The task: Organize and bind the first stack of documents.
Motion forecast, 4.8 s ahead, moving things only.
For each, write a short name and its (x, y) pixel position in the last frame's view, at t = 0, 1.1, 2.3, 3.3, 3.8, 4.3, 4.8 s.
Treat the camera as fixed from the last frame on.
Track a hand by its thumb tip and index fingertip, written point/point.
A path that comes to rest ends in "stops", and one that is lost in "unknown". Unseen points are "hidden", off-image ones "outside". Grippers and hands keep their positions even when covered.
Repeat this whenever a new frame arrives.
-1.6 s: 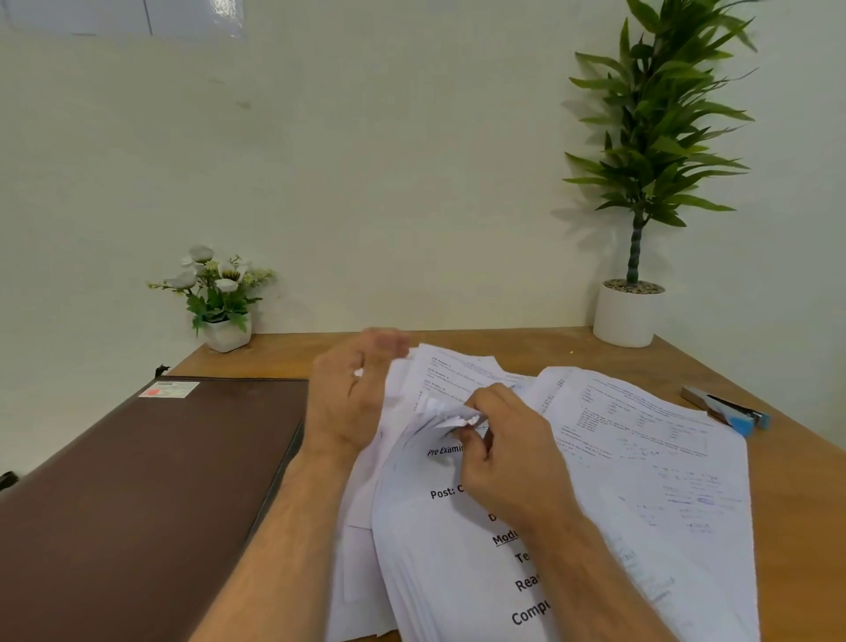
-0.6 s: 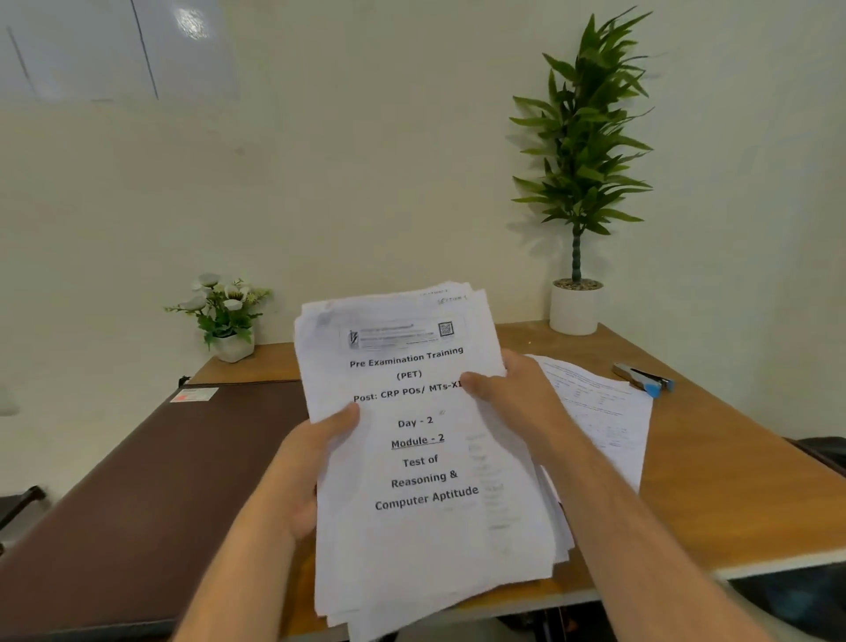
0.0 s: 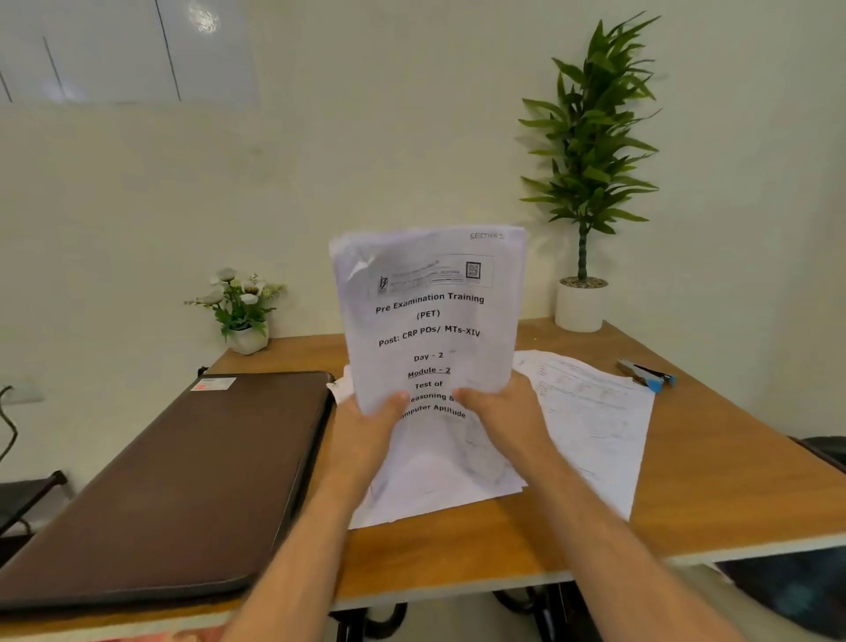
paper stack with Pre Examination Training cover: (430, 371) (431, 363) (439, 353) (469, 434) (483, 487) (492, 486) (502, 488)
left hand: (404, 392)/(404, 376) (390, 358)/(391, 348) (387, 297)/(402, 304) (416, 382)/(428, 378) (428, 365)/(437, 359) (434, 371)/(450, 364) (513, 366)/(518, 370)
right hand: (454, 392)/(458, 369) (482, 444)/(480, 420) (478, 333)/(486, 321) (518, 313)/(512, 325) (523, 375)/(515, 395) (539, 361)/(532, 396) (541, 367)/(545, 402)

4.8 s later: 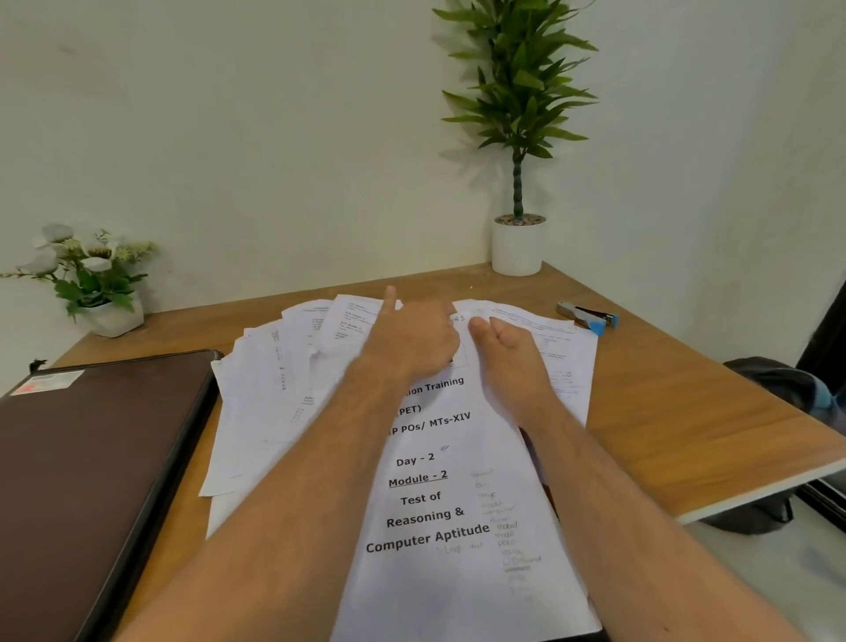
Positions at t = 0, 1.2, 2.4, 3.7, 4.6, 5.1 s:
paper stack with Pre Examination Training cover: (436, 463) (447, 458) (437, 451) (438, 457) (440, 450) (440, 447)
blue and silver stapler: (587, 316) (584, 308) (509, 295) (498, 311) (505, 334) (500, 336)
left hand: (442, 316)/(449, 320) (457, 337)/(471, 334) (467, 313)/(470, 333) (471, 323)/(479, 333) (484, 321)/(489, 326) (468, 308)/(469, 303)
right hand: (474, 315)/(482, 357) (597, 314)/(594, 316) (503, 283)/(497, 300) (486, 309)/(485, 314) (489, 338)/(501, 354) (473, 354)/(484, 367)

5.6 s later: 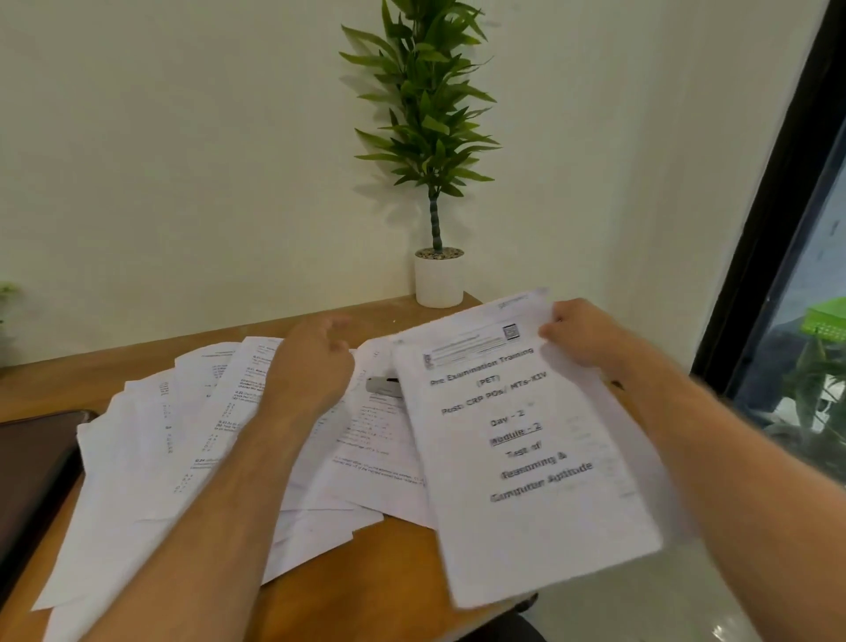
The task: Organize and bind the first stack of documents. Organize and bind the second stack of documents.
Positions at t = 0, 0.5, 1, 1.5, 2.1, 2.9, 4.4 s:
paper stack with Pre Examination Training cover: (518, 434) (546, 444) (535, 441) stops
blue and silver stapler: (387, 387) (387, 387) (387, 387) (336, 333) (440, 342) (454, 344) (454, 344)
pile of loose printed question sheets: (231, 457) (265, 468) (272, 473) (266, 475) (301, 466) (275, 468) (250, 494)
left hand: (339, 340)/(348, 316) (371, 401)/(356, 376) (358, 403)/(330, 407) (340, 395)/(301, 392) (341, 402)/(287, 351) (290, 402)/(286, 385) (225, 416)/(216, 387)
right hand: (548, 333)/(553, 338) (556, 373)/(555, 367) (427, 366)/(424, 352) (349, 341)/(346, 334) (458, 328)/(455, 331) (331, 369)/(331, 335) (287, 406)/(279, 401)

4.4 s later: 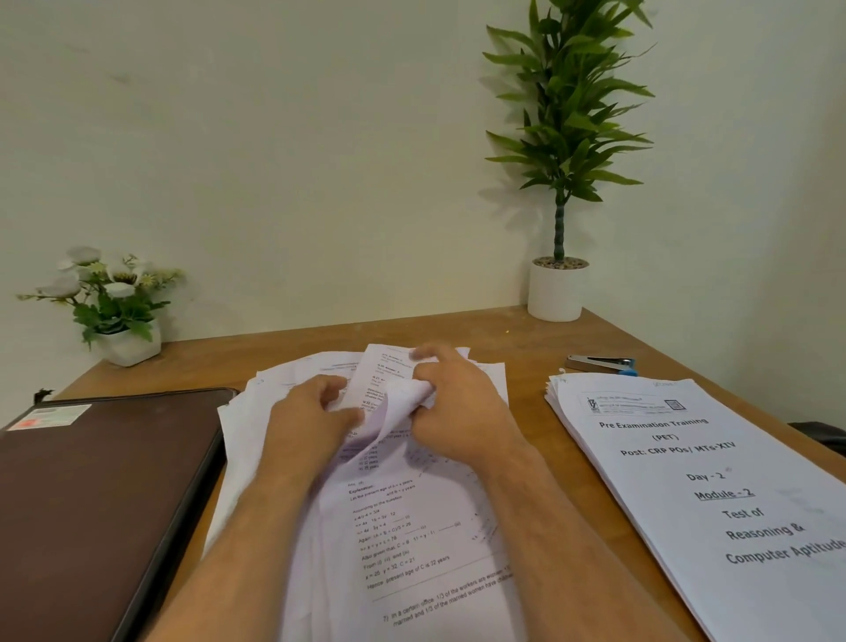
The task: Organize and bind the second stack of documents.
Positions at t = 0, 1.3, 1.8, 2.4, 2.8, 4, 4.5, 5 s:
left hand: (354, 413)/(345, 383) (331, 385)/(296, 364) (362, 369)/(363, 382) (333, 387)/(324, 387) (329, 381)/(311, 364) (383, 386)/(373, 422) (307, 391)/(267, 360) (342, 359)/(329, 368)
right hand: (419, 411)/(410, 405) (421, 427)/(421, 423) (421, 390)/(416, 332) (417, 395)/(409, 345) (413, 414)/(422, 413) (424, 412)/(422, 404) (412, 414)/(423, 412) (412, 417)/(425, 413)

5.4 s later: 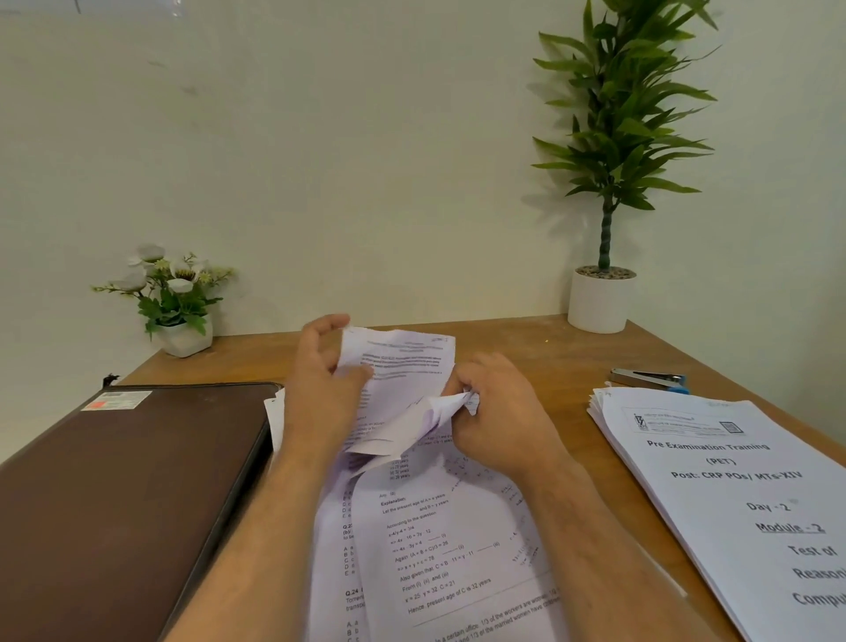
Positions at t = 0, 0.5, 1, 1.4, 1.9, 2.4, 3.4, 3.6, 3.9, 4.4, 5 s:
pile of loose printed question sheets: (430, 503) (433, 504) (433, 511) (438, 501) (439, 498) (442, 506) (445, 503) (444, 502) (442, 499) (436, 497) (409, 496)
white sheet with printed table: hidden hidden hidden hidden hidden hidden (398, 394) (387, 397) (379, 386) (414, 311) (415, 301)
left hand: (367, 372)/(355, 321) (390, 367)/(394, 363) (345, 399)/(299, 367) (325, 356)/(338, 351) (434, 400)/(429, 418) (363, 401)/(320, 374) (381, 381)/(398, 379) (366, 410)/(334, 387) (343, 377)/(297, 340) (356, 336)/(351, 341) (374, 332)/(387, 333)
right hand: (459, 411)/(448, 404) (447, 419)/(458, 413) (449, 421)/(472, 423) (473, 408)/(483, 414) (466, 414)/(467, 411) (499, 427)/(493, 417) (486, 408)/(500, 414) (489, 406)/(479, 414) (489, 413)/(500, 417) (469, 390)/(462, 336) (396, 308)/(445, 219)

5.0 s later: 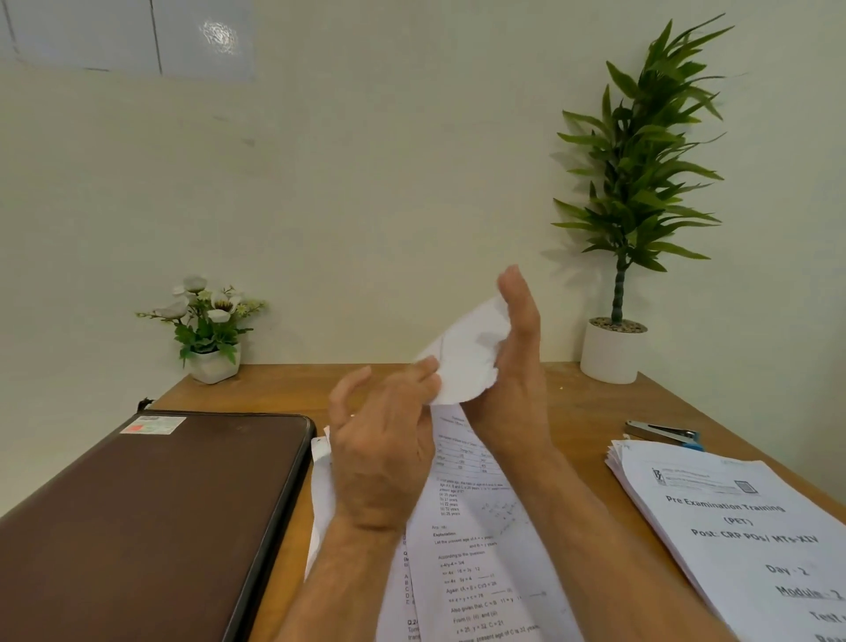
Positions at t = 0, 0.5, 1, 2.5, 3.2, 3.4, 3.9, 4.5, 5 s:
pile of loose printed question sheets: (456, 543) (497, 542) (468, 552) (443, 533) (458, 517) (462, 519) (458, 524) (456, 525) (455, 531)
white sheet with printed table: (463, 355) (457, 246) (552, 505) (487, 566) (496, 568) stops
left hand: (426, 382)/(436, 383) (436, 398)/(404, 372) (399, 440)/(393, 407) (436, 437)/(411, 402) (410, 468)/(443, 462) (382, 437)/(385, 416) (408, 453)/(373, 422) (401, 456)/(354, 437) (400, 436)/(403, 414)
right hand: (440, 358)/(493, 282) (563, 197)/(550, 166) (524, 356)/(518, 362) (487, 454)/(468, 405) (509, 455)/(499, 446) (518, 468)/(510, 460) (525, 472)/(513, 466) (523, 475)/(517, 474) (523, 471)/(511, 463)

